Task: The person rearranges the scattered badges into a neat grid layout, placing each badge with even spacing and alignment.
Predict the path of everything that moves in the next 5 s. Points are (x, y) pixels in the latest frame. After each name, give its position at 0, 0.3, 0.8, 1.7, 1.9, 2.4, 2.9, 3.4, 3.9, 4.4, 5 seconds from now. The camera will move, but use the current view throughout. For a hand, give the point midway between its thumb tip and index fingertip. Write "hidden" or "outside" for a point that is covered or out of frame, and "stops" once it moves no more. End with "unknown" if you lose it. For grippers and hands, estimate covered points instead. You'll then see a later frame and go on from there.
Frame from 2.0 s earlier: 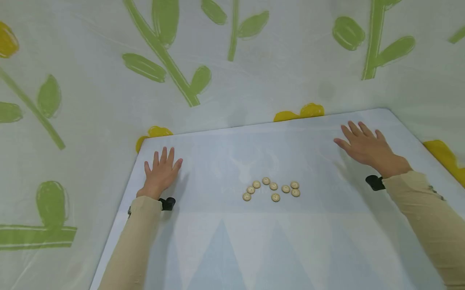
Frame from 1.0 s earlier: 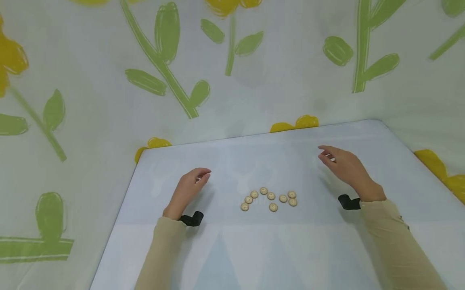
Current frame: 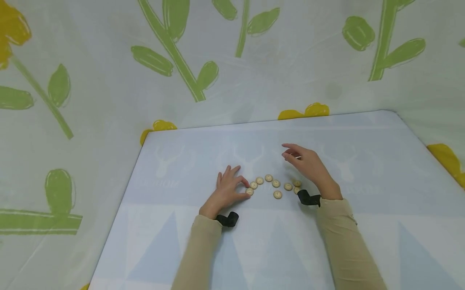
round cream badge: (254, 185) (254, 185) (254, 185) (256, 182) (255, 182) (256, 179) (259, 176) (259, 173) (259, 171) (254, 170) (249, 170)
right hand: (281, 152) (266, 166) (252, 183) (254, 183) (254, 182) (255, 181) (257, 177) (257, 174) (257, 171) (252, 170) (248, 171)

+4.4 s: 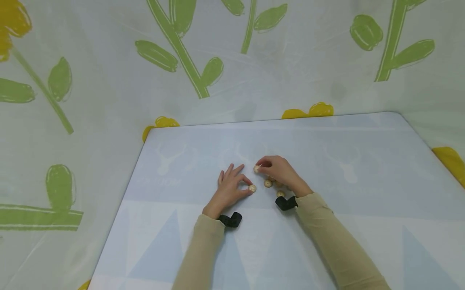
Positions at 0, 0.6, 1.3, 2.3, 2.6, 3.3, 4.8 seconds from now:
right hand: (256, 169) (252, 169) (252, 171) (251, 171) (252, 170) (252, 171) (268, 170)

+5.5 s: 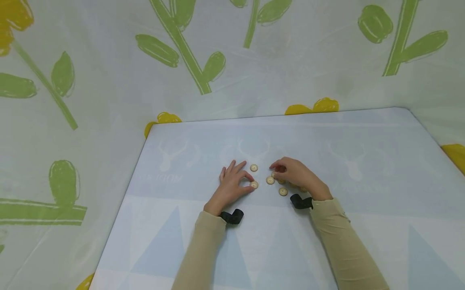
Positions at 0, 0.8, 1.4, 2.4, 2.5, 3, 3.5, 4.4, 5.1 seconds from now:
round cream badge: (274, 173) (274, 174) (275, 172) (278, 169) (279, 168) (279, 165) (276, 163) (269, 160) (263, 155)
right hand: (271, 173) (273, 174) (274, 174) (277, 169) (277, 168) (277, 165) (276, 163) (268, 159) (262, 155)

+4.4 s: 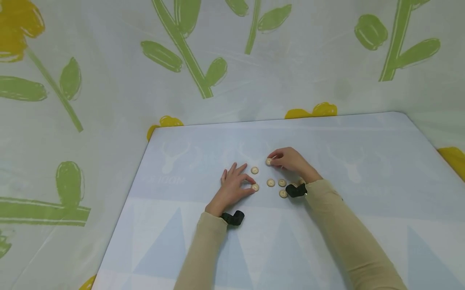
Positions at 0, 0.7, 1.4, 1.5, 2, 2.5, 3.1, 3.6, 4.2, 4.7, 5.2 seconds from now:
round cream badge: (269, 162) (263, 157) (257, 155) stops
right hand: (269, 162) (262, 157) (257, 155) stops

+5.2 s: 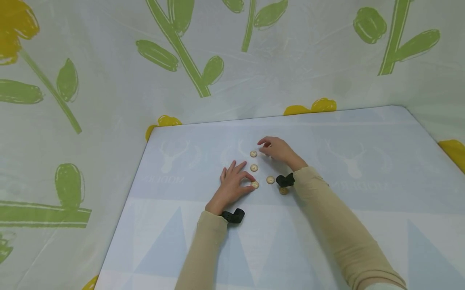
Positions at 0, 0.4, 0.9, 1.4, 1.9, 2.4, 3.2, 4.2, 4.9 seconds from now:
round cream badge: (270, 180) (270, 180) (270, 180) (270, 180) (270, 180) (271, 181) (272, 178) (277, 169) (281, 169)
right hand: (258, 148) (261, 151) (267, 162) (271, 168) (271, 176) (270, 181) (270, 180) (275, 170) (280, 169)

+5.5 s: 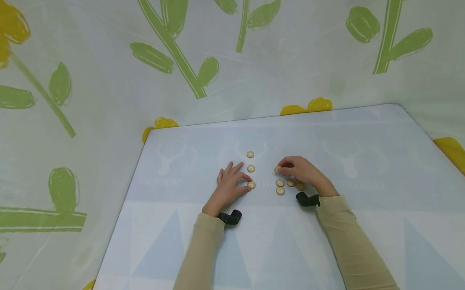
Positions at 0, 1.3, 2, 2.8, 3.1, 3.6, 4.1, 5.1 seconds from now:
round cream badge: (278, 169) (274, 161) (269, 154) (267, 150) (267, 148) (267, 152) stops
right hand: (277, 170) (274, 162) (269, 154) stops

